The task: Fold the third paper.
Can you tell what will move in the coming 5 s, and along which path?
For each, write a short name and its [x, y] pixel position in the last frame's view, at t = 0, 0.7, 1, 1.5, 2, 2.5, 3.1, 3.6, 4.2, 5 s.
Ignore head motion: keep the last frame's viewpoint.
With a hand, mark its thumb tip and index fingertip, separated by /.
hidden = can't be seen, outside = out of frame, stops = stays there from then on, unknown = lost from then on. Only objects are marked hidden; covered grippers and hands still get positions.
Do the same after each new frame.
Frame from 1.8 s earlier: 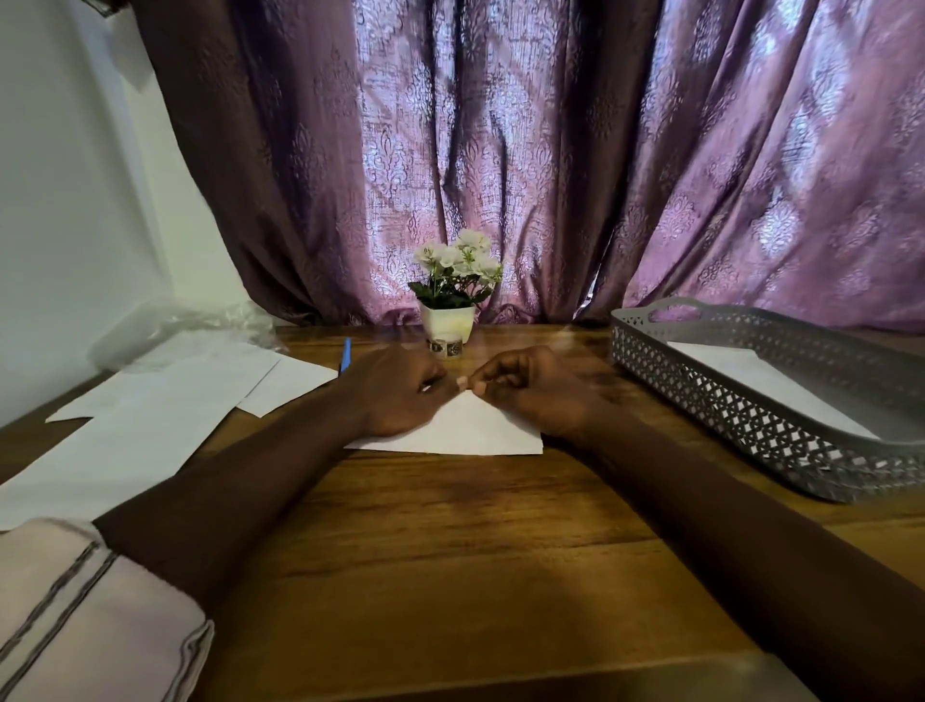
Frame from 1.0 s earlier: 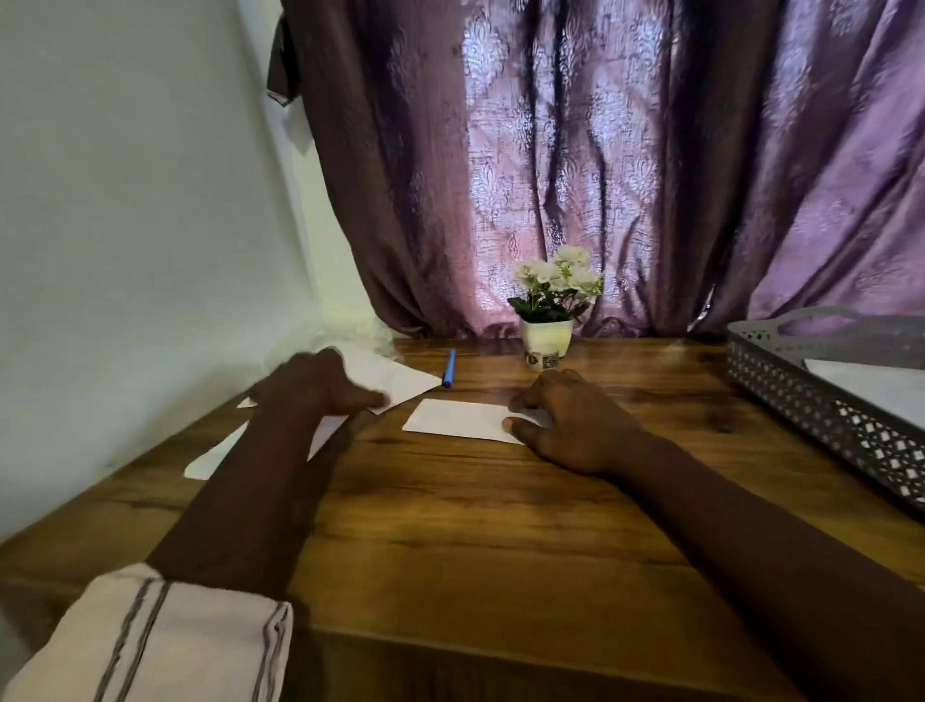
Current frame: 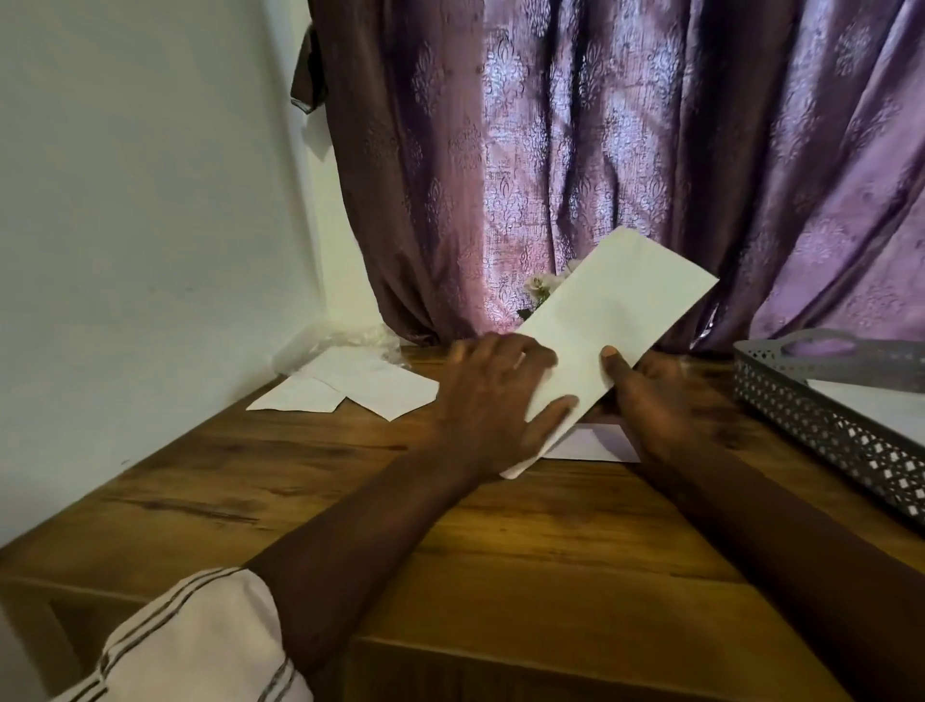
folded white paper: [575, 444] [575, 444] [575, 444] [575, 444] [575, 444] [575, 444] [575, 444] [575, 444] [575, 444] [519, 427]
white envelope with yellow flap strip: [593, 330] [603, 358] [601, 431] [624, 434] [639, 424] [638, 420] [630, 413] [611, 409] [613, 405] [623, 386]
left hand: [570, 394]/[548, 363] [503, 386]/[509, 373] [504, 409]/[508, 399] [495, 404]/[513, 385] [528, 378]/[508, 387] [538, 404]/[521, 401] [532, 361]/[551, 377] [543, 366]/[568, 369] [484, 323]/[519, 356] [530, 433]/[493, 419]
right hand: [605, 349]/[599, 350] [740, 326]/[741, 356] [582, 355]/[602, 313] [527, 454]/[540, 359] [515, 448]/[545, 350] [515, 450]/[547, 344] [510, 452]/[534, 341] [513, 459]/[524, 352] [547, 445]/[557, 337] [563, 411]/[584, 320]

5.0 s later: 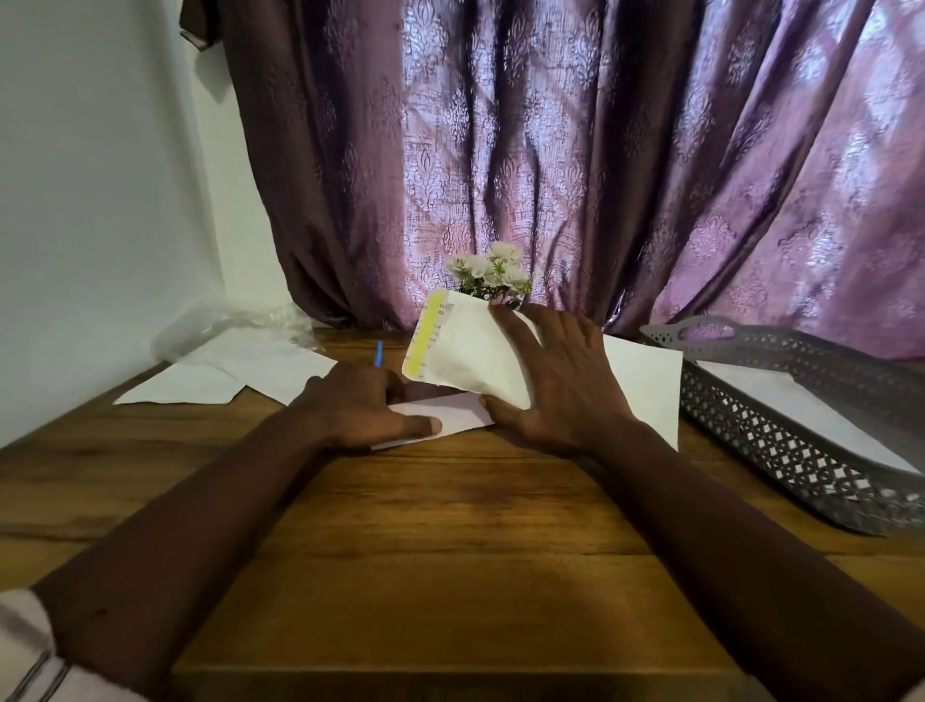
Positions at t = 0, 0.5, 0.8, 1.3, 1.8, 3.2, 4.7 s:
folded white paper: [437, 415] [357, 310] [335, 310] [379, 361] [391, 350] hidden hidden
white envelope with yellow flap strip: [542, 369] [553, 368] [553, 368] [531, 383] [516, 390] [505, 399] [532, 393]
left hand: [450, 419]/[413, 405] [336, 310]/[328, 297] [295, 303]/[291, 292] [357, 333]/[355, 316] [411, 354]/[403, 322] [404, 373]/[400, 374] [374, 335]/[383, 321]
right hand: [484, 395]/[505, 302] [489, 392]/[513, 303] [488, 396]/[512, 308] [469, 421]/[476, 330] [454, 428]/[456, 335] [445, 422]/[445, 349] [467, 353]/[486, 299]

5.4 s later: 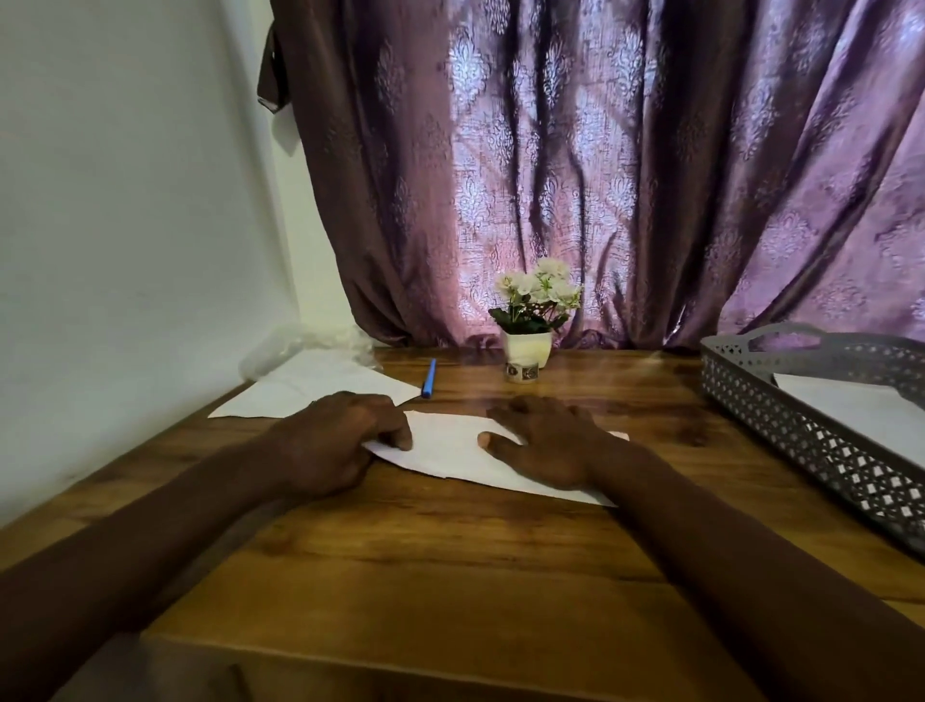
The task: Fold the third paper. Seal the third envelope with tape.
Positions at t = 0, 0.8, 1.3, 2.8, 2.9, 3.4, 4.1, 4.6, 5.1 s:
small roll of patterned tape: [522, 372] [522, 372] [522, 372] [554, 374] [556, 374] [553, 375] [548, 379] stops
left hand: [356, 459]/[406, 450] [487, 455]/[468, 406] [484, 443]/[448, 424] [542, 389]/[543, 363] [541, 388]/[544, 363] [538, 385]/[535, 357] [521, 383]/[525, 383] [517, 368]/[523, 367] [518, 365]/[524, 365]
right hand: [481, 436]/[485, 410] [504, 435]/[528, 399] [540, 420]/[556, 411] [547, 384]/[532, 366] [548, 392]/[534, 365] [541, 398]/[534, 380] [537, 404]/[538, 358] [538, 394]/[536, 376] [542, 391]/[540, 387]

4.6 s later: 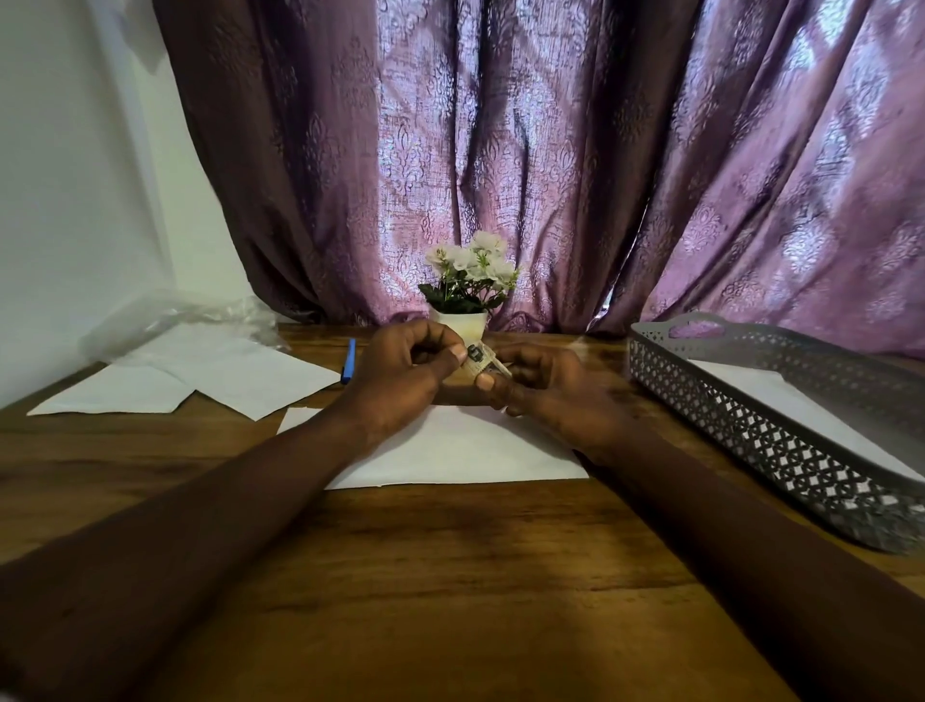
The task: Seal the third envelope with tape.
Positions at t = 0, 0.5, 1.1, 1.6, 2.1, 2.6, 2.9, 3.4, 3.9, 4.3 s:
small roll of patterned tape: [491, 368] [493, 366] [498, 363] [511, 354] hidden hidden hidden [475, 368] stops
small piece of patterned tape: hidden hidden [479, 344] [449, 335] [469, 368] [490, 382] [489, 384] [524, 407] hidden hidden
left hand: [460, 351]/[467, 351] [462, 347]/[469, 348] [464, 345]/[470, 346] [438, 339]/[438, 332] [461, 365]/[449, 348] [480, 382]/[471, 362] [477, 375]/[469, 364] [499, 425]/[503, 398] stops
right hand: [484, 380]/[480, 361] [488, 377]/[483, 372] [490, 369]/[484, 374] [499, 364]/[499, 346] [474, 386]/[480, 364] [504, 383]/[503, 379] [507, 391]/[516, 377] [541, 405]/[520, 399] [532, 414]/[522, 415] [535, 417]/[521, 414]

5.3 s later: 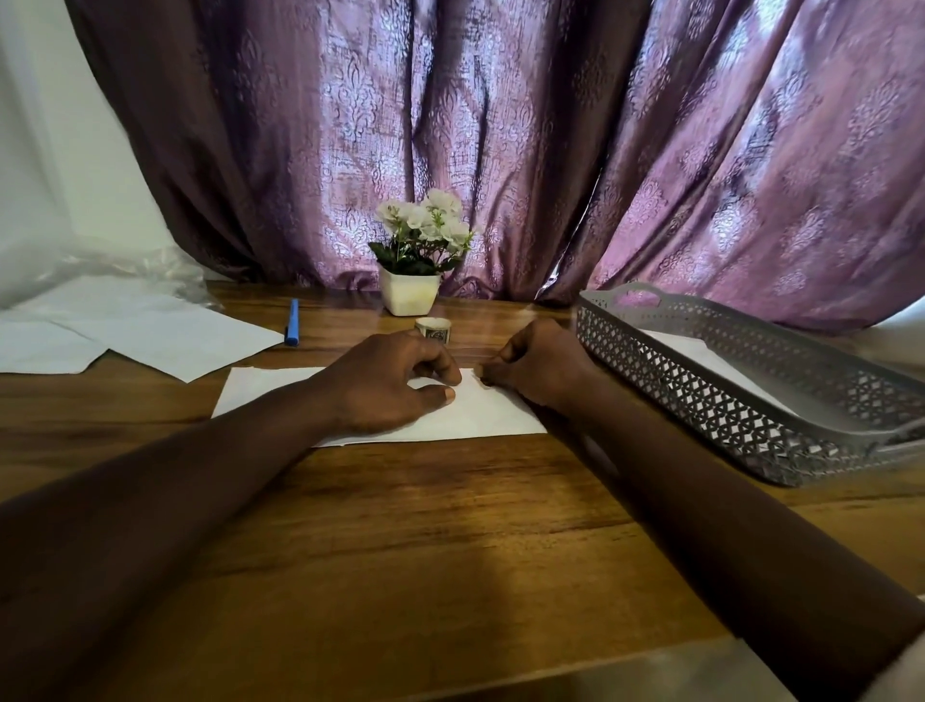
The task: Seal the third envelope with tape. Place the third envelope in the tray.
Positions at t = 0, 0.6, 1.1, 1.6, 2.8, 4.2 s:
white envelope with yellow flap strip: [379, 405] [379, 405] [379, 405] [379, 405] [379, 405] [741, 349]
left hand: [453, 392]/[462, 378] [453, 393]/[458, 380] [454, 395]/[458, 381] [453, 395]/[455, 380] [462, 379]/[440, 355] [519, 429]/[513, 406]
right hand: [481, 369]/[497, 377] [474, 384]/[492, 383] [504, 350]/[507, 370] [489, 376]/[496, 369] [464, 371]/[468, 360] [791, 372]/[814, 342]

